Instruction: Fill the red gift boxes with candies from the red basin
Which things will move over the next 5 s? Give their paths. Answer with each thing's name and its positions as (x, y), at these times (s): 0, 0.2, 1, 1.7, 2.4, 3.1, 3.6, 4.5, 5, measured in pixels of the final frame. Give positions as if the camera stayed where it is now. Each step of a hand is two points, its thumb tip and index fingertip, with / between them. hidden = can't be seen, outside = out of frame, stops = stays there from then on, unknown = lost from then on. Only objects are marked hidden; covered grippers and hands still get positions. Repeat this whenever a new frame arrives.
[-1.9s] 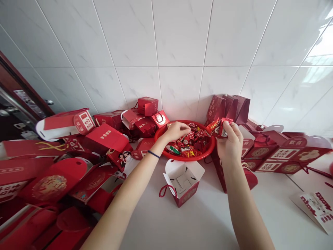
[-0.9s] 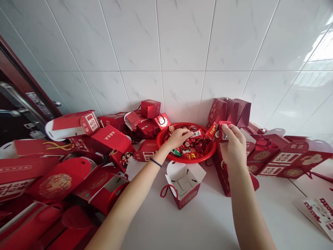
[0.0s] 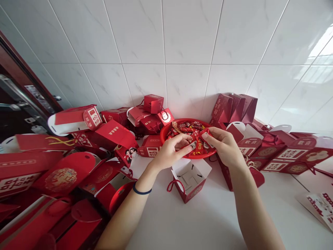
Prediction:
handful of red wrapped candies: (203, 141) (201, 148) (192, 154) (203, 143) (196, 151) (198, 153) (195, 181) (189, 187) (189, 187)
red candy packet with white label: (191, 144) (195, 154) (186, 187) stops
left hand: (192, 147)/(191, 141) (182, 162)/(179, 161) (189, 171)/(188, 161) (185, 178)/(181, 181) (178, 184)/(181, 182) (184, 183)/(183, 188) (187, 188)/(190, 190) (172, 181)/(178, 170) (176, 189)/(179, 177)
right hand: (203, 134)/(201, 135) (200, 139)/(202, 143) (190, 147)/(192, 153) (199, 139)/(204, 146) (190, 153)/(203, 156) (196, 149)/(194, 153) (197, 149)/(194, 149) (195, 170)/(190, 172) (200, 176)/(200, 167)

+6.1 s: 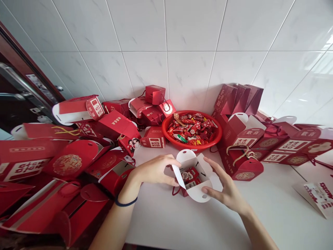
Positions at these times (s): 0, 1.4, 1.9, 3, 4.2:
red gift box with cord handles: (193, 177) (190, 174) (191, 173) (193, 176) (324, 183)
left hand: (177, 188)/(181, 169) (191, 171)/(191, 155) (187, 169)/(190, 161) (183, 161)/(183, 152) (192, 167)/(192, 167)
right hand: (203, 187)/(203, 159) (201, 176)/(201, 158) (203, 166)/(202, 171) (209, 158)/(206, 153) outside

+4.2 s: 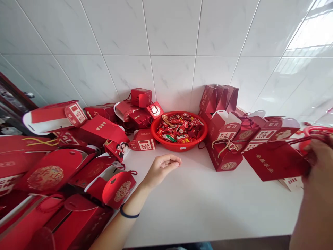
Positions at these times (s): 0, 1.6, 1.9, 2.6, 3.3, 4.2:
red gift box with cord handles: (276, 160) hidden (249, 156) stops
red gift box with cord handles: (112, 186) (112, 186) (112, 186) (159, 169) (165, 171) (167, 171)
left hand: (180, 163)/(181, 164) (174, 174)/(177, 176) (134, 170)/(134, 162) (168, 177)/(174, 180) (162, 163)/(165, 164) (168, 188)/(161, 148)

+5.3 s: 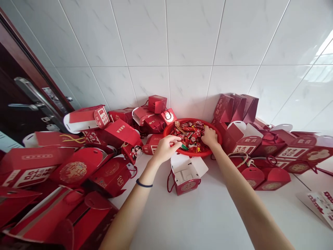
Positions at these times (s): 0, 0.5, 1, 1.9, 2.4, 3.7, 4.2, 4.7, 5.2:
bunch of red patterned candies: hidden (192, 129) (185, 128) (184, 128) (178, 127) (182, 128) (183, 130) (185, 130) (177, 127)
left hand: (180, 143)/(182, 140) (193, 129)/(191, 130) (186, 125)/(183, 128) (187, 125)/(185, 127) (180, 123)/(179, 125) (182, 127)/(184, 124) (183, 128)/(185, 126) (185, 126)/(185, 127) (180, 124)/(179, 126)
right hand: (203, 135)/(202, 127) (193, 130)/(192, 131) (195, 142)/(188, 137) (189, 131)/(190, 126) (192, 136)/(193, 130) (194, 134)/(197, 133) (193, 151)/(195, 144) (195, 131)/(194, 132) (193, 134)/(194, 135)

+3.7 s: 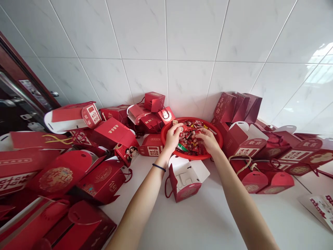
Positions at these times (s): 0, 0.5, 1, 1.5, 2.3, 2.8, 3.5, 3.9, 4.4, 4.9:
bunch of red patterned candies: (182, 128) (182, 130) (185, 131) (177, 128) (174, 129) (175, 129) (177, 126) (184, 135) (166, 159) (167, 159)
dark red candies with white emblem: hidden hidden hidden hidden hidden (179, 144) (192, 133) (198, 140) (181, 175) (183, 180)
left hand: (181, 127)/(183, 124) (182, 128)/(185, 126) (185, 127)/(184, 127) (180, 124)/(178, 127) (174, 122)/(172, 125) (175, 123)/(173, 125) (177, 124)/(176, 123) (187, 130)/(189, 134) (172, 170)/(171, 166) (172, 160)/(171, 164)
right hand: (194, 135)/(197, 134) (192, 152)/(195, 146) (196, 132)/(195, 132) (193, 135)/(194, 136) (198, 132)/(197, 131) (179, 151)/(178, 151) (192, 130)/(195, 136) (201, 136)/(206, 142) (182, 171)/(182, 170) (190, 154)/(183, 146)

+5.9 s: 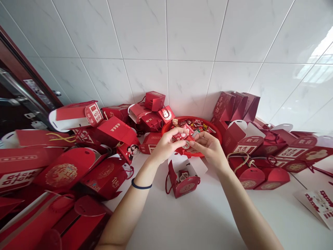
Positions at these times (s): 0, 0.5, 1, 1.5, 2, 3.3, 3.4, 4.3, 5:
bunch of red patterned candies: (183, 134) (181, 132) (190, 142) (194, 141) (198, 143) (194, 138) (194, 138) (193, 143) (182, 178)
left hand: (187, 141)/(189, 134) (180, 134)/(183, 131) (189, 147)/(190, 130) (192, 142)/(194, 139) (194, 144)/(197, 140) (194, 140)/(192, 131) (194, 141)/(192, 133) (190, 142)/(190, 140) (168, 171)/(173, 162)
right hand: (189, 141)/(195, 141) (185, 162)/(184, 162) (194, 140)/(197, 144) (198, 140)/(200, 142) (196, 142)/(197, 143) (197, 141)/(197, 129) (196, 141)/(195, 130) (200, 141)/(197, 138) (192, 164)/(186, 160)

